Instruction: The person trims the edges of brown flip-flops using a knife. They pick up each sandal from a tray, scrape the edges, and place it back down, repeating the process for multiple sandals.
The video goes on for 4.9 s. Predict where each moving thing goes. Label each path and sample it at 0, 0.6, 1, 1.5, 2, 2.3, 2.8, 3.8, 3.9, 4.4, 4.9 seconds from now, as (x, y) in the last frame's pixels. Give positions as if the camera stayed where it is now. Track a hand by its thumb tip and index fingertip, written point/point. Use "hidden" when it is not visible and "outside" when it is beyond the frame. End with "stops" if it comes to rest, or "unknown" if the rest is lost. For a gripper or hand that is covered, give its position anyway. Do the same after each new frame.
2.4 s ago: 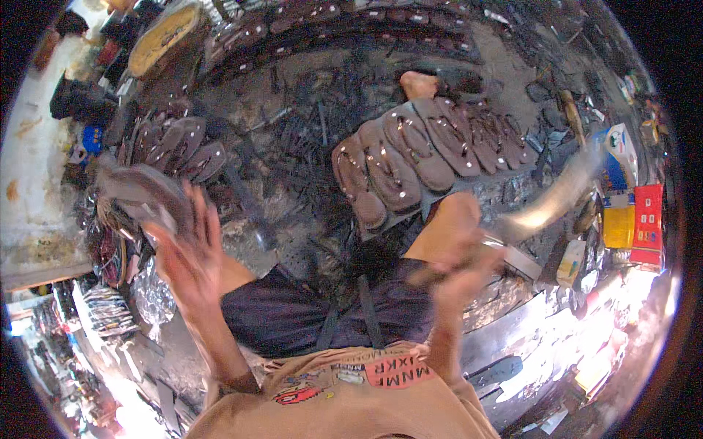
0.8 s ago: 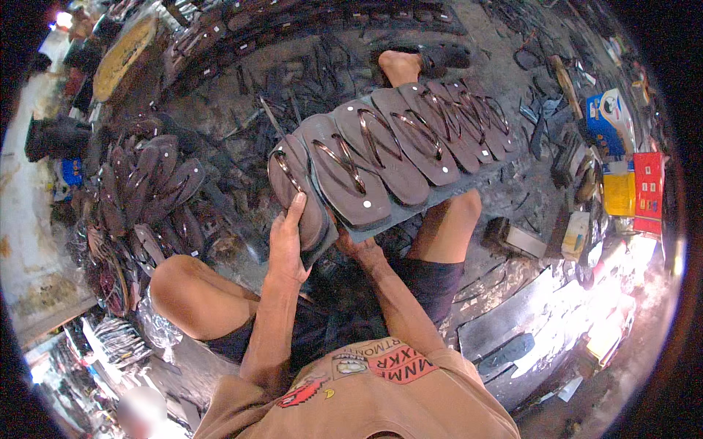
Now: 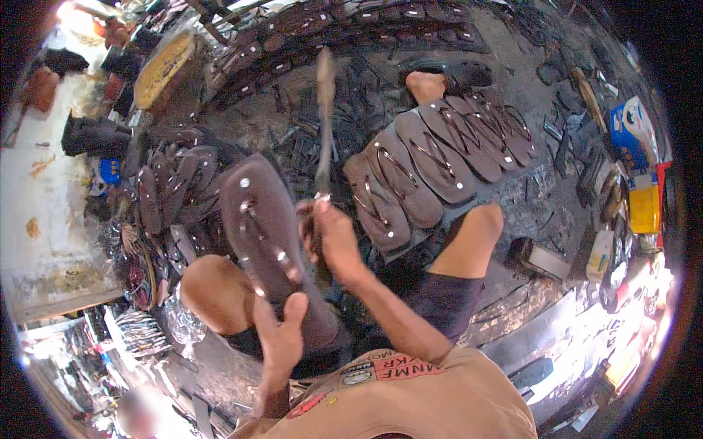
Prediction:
long knife: (324, 159) (350, 333) (282, 259) (324, 357) (306, 365) (454, 159) (358, 320) (296, 257) (289, 237) (321, 150) (357, 324)
brown flip-flop: (272, 247) (298, 334) (296, 332) (289, 387) (314, 399) (213, 203) (276, 268) (295, 286) (300, 294) (315, 274) (304, 328)
left hand: (299, 291)/(280, 269) (239, 288)/(260, 270) (265, 290)/(270, 270) (302, 398)/(290, 362) (328, 411)/(326, 384) (245, 304)/(216, 265) (300, 323)/(296, 286) (313, 352)/(310, 323) (317, 360)/(315, 330) (328, 352)/(309, 309) (242, 286)/(273, 279)
right hand: (306, 203)/(295, 217) (392, 368)/(396, 361) (340, 300)/(353, 294) (400, 375)/(404, 357) (371, 375)/(373, 360) (425, 239)/(415, 237) (395, 358)/(407, 349) (343, 306)/(353, 300) (331, 286)/(340, 282) (296, 226)/(300, 224) (398, 358)/(402, 349)

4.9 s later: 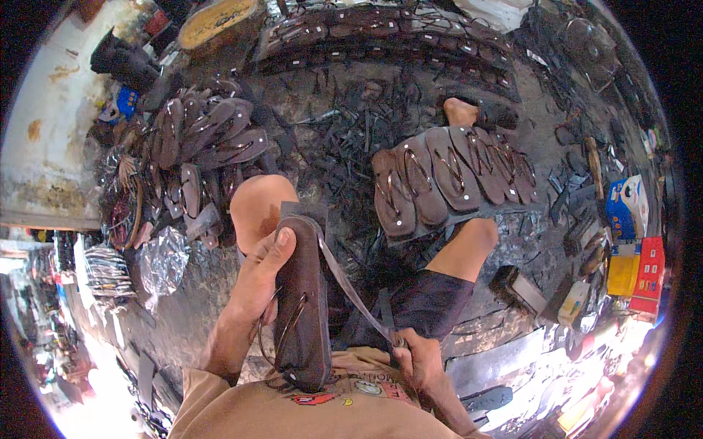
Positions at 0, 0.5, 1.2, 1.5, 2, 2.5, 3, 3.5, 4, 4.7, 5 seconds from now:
long knife: (360, 305) (318, 225) (381, 251) (370, 245) (407, 227) (392, 230) (379, 232) (376, 181) (352, 139) (359, 255) (356, 274)
brown flip-flop: (302, 302) (300, 308) (291, 195) (286, 219) (276, 223) (236, 150) stops
brown flip-flop: (392, 193) (392, 193) (392, 193) (392, 193) (392, 193) (381, 176) (376, 159) (381, 157) (350, 191) (312, 295) (310, 294)
brown flip-flop: (421, 181) (421, 181) (421, 181) (421, 181) (421, 181) (416, 174) (406, 162) (401, 165) (397, 185) stops
brown flip-flop: (453, 170) (453, 170) (453, 170) (453, 170) (453, 170) (450, 166) (445, 161) (441, 164) (429, 174) stops
left hand: (285, 228)/(308, 234) (325, 247)/(324, 235) (309, 189)/(320, 172) (316, 232)/(318, 211) (312, 255)/(289, 224) (401, 198)/(370, 194) (372, 177)/(362, 181) (373, 182)/(365, 179) (320, 241)/(325, 232) (298, 220)/(308, 211) (311, 239)/(315, 226)
right hand: (395, 344)/(397, 339) (367, 239)/(382, 246) (398, 297)/(407, 292) (416, 290)/(427, 287) (407, 253)/(401, 255) (469, 288)/(470, 283) (381, 265)/(386, 271) (382, 211)/(389, 199) (348, 162)/(347, 166) (395, 303)/(395, 294) (388, 310)/(398, 304)

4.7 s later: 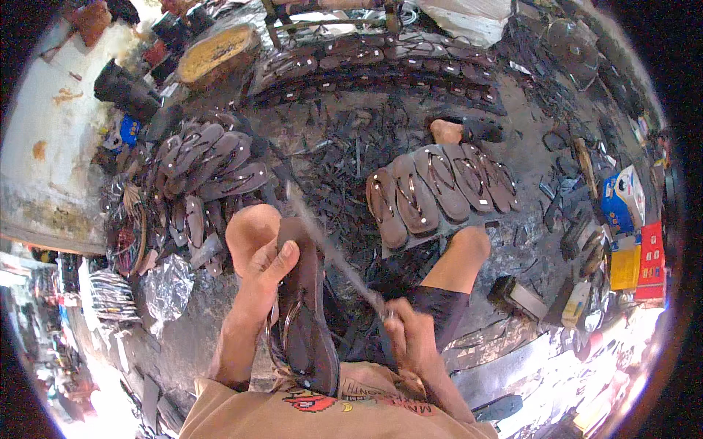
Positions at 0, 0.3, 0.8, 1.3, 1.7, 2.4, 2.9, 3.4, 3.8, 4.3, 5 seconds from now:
long knife: (351, 274) (351, 293) (310, 196) (368, 261) (353, 271) (335, 163) (340, 289) (304, 251) (331, 325) (302, 308) (356, 326)
brown flip-flop: (304, 307) (303, 311) (312, 292) (295, 206) (293, 234) (299, 278) (292, 310) (300, 323) (295, 348) (320, 384) (280, 256)
left hand: (291, 242)/(301, 235) (303, 259)/(309, 249) (301, 239)/(291, 220) (310, 213)/(318, 196) (324, 263)/(318, 237) (339, 339)/(327, 307) (265, 245)/(284, 239) (291, 270)/(296, 256) (304, 322)/(299, 300) (338, 369)/(335, 355) (315, 296)/(316, 277)
right hand: (387, 317)/(388, 309) (383, 325)/(393, 319) (341, 196)/(345, 204) (393, 319)/(392, 309) (398, 316)/(409, 310) (343, 197)/(336, 218) (376, 331)/(376, 319) (344, 292)/(354, 290) (388, 348)/(391, 344) (352, 334)/(360, 333) (390, 366)/(399, 361)

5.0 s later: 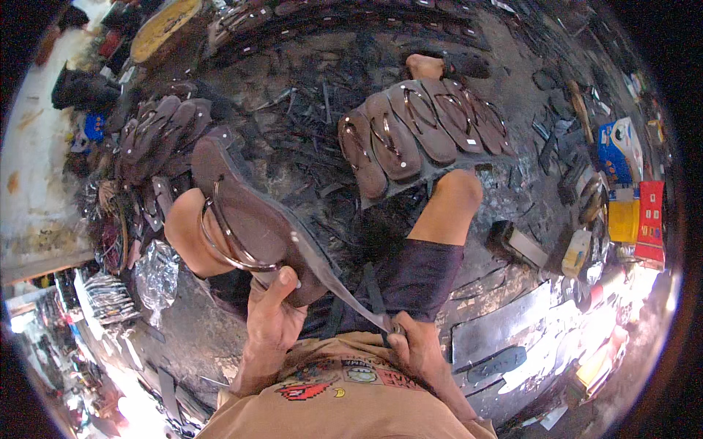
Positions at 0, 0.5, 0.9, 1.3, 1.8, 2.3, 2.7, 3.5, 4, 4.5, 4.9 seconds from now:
long knife: (343, 292) (424, 291) (483, 286) (424, 227) (359, 182) (336, 125) (335, 110) (375, 74) (337, 299) (328, 312) (320, 324)
rubber sheet of brown flip-flops: (425, 135) (425, 135) (419, 129) (399, 128) (404, 132) (419, 133) (420, 131) (429, 130) stops
brown flip-flop: (255, 223) (268, 247) (201, 153) stops
brown flip-flop: (361, 155) (361, 155) (355, 153) (327, 128) (337, 124) (338, 126) (343, 125) (296, 197) (266, 292) (277, 258) (275, 338)
brown flip-flop: (392, 137) (392, 137) (387, 139) (374, 120) (379, 123) (377, 129) (376, 132) (371, 151) stops
left hand: (284, 272)/(284, 247) (299, 292)/(271, 259) (361, 163)/(347, 175) (336, 138)/(335, 150) (339, 143)/(336, 149) (335, 146)/(339, 157) (337, 145)/(337, 154) (257, 223)/(268, 193) (231, 240)/(256, 230) (258, 223)/(250, 206) (276, 337)/(270, 306)
right hand: (384, 334)/(393, 327) (336, 237)/(342, 244) (537, 250)/(522, 252) (407, 256)/(406, 260) (365, 210)/(367, 218) (359, 173)/(360, 159) (364, 147)/(368, 136) (312, 171)/(322, 149) (375, 347)/(383, 337) (299, 169)/(303, 177) (390, 355)/(394, 338)

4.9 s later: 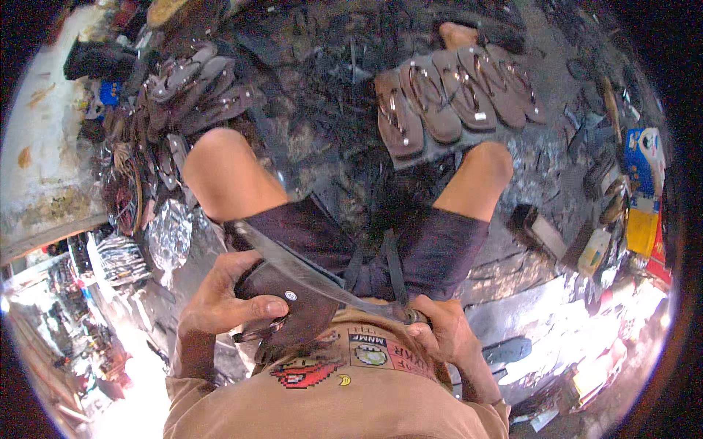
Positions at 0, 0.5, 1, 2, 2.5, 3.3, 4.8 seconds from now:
long knife: (335, 292) (272, 241) (362, 240) (312, 132) (348, 254) (279, 149) hidden
brown flip-flop: (288, 307) (336, 327) (281, 162) (292, 192) (301, 254) (294, 221) (309, 173)
left hand: (289, 304)/(284, 269) (340, 338)/(342, 307) (303, 199)/(308, 175) (320, 265)/(300, 228) (255, 173)/(267, 156) (296, 173)/(290, 152) (322, 224)/(300, 190)
right hand: (405, 331)/(411, 314) (332, 268)/(340, 260) (403, 298)/(408, 285) (320, 151)/(327, 155) (386, 298)/(391, 285) (342, 155)/(348, 143) (430, 185)/(420, 198)

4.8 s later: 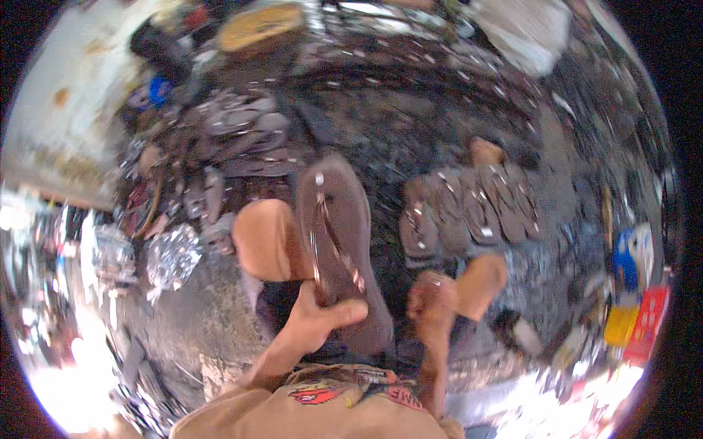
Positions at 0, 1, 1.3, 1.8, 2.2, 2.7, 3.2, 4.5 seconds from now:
long knife: hidden (484, 305) (428, 281) (427, 210) (420, 169) (420, 191) (428, 185) (321, 204)
rubber sheet of brown flip-flops: (470, 211) (497, 232) (491, 226) (492, 233) (502, 238) (492, 233) stops
brown flip-flop: (417, 217) (444, 213) (440, 191) (443, 200) (444, 205) (378, 204) (345, 291) (346, 300)
left hand: (346, 299)/(330, 266) (447, 224)/(428, 215) (443, 205)/(422, 200) (442, 216)/(428, 205) (445, 217)/(433, 212) (318, 301)/(360, 282) (345, 231)/(336, 213) (375, 262)/(379, 249)
right hand: (435, 283)/(424, 291) (465, 320)/(464, 316) (417, 305)/(418, 312) (416, 258)/(422, 246) (415, 230)/(421, 225) (394, 205)/(382, 212) (398, 277)/(417, 254) (387, 209)/(378, 201)

